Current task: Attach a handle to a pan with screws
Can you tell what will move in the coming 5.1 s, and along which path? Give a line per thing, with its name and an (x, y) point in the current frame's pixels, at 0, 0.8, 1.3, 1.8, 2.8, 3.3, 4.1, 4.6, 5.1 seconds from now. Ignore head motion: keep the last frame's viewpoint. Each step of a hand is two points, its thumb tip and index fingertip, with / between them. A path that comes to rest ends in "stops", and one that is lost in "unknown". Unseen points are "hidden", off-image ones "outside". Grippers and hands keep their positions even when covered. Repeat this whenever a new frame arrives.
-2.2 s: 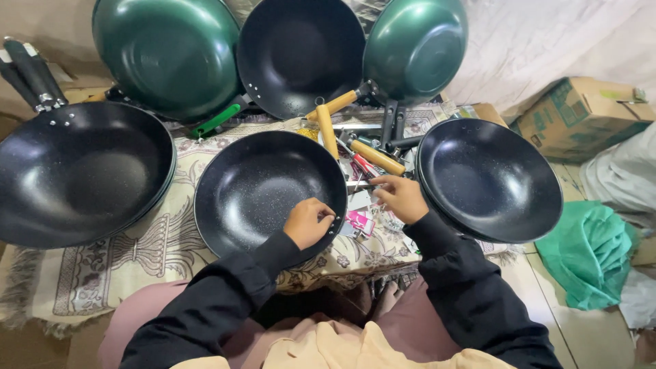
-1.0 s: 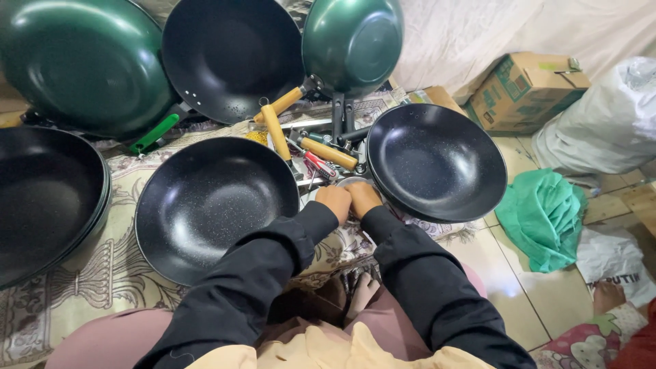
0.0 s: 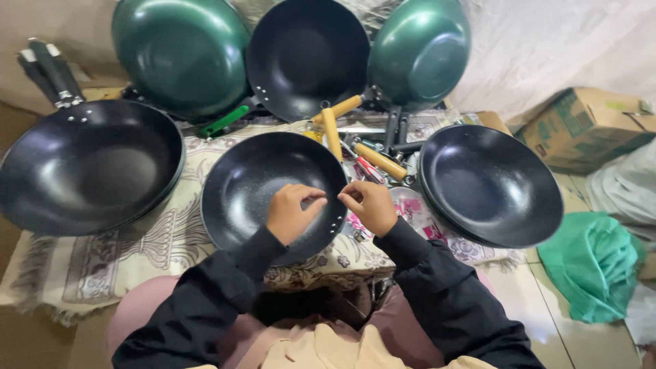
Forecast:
green pan with black interior and metal handle bracket: (273, 197) (273, 197) (273, 197) (273, 197) (282, 199) (281, 199) (275, 182) (282, 172) (283, 167)
small metal screw: hidden (319, 200) (323, 200) (326, 199) (347, 194) (348, 191) (348, 156) (309, 147) (306, 148)
left hand: (323, 200)/(324, 195) (318, 200)/(317, 199) (320, 203)/(322, 200) (323, 205)/(326, 198) (340, 248)/(341, 226) (339, 243)/(342, 220) (318, 210)/(325, 188) (298, 172)/(306, 155) (295, 174)/(304, 159)
right hand: (342, 196)/(343, 193) (324, 201)/(323, 202) (327, 202)/(322, 201) (328, 202)/(326, 202) (344, 196)/(348, 194) (345, 192)/(349, 191) (353, 157)/(352, 156) (310, 156)/(310, 146) (311, 157)/(305, 147)

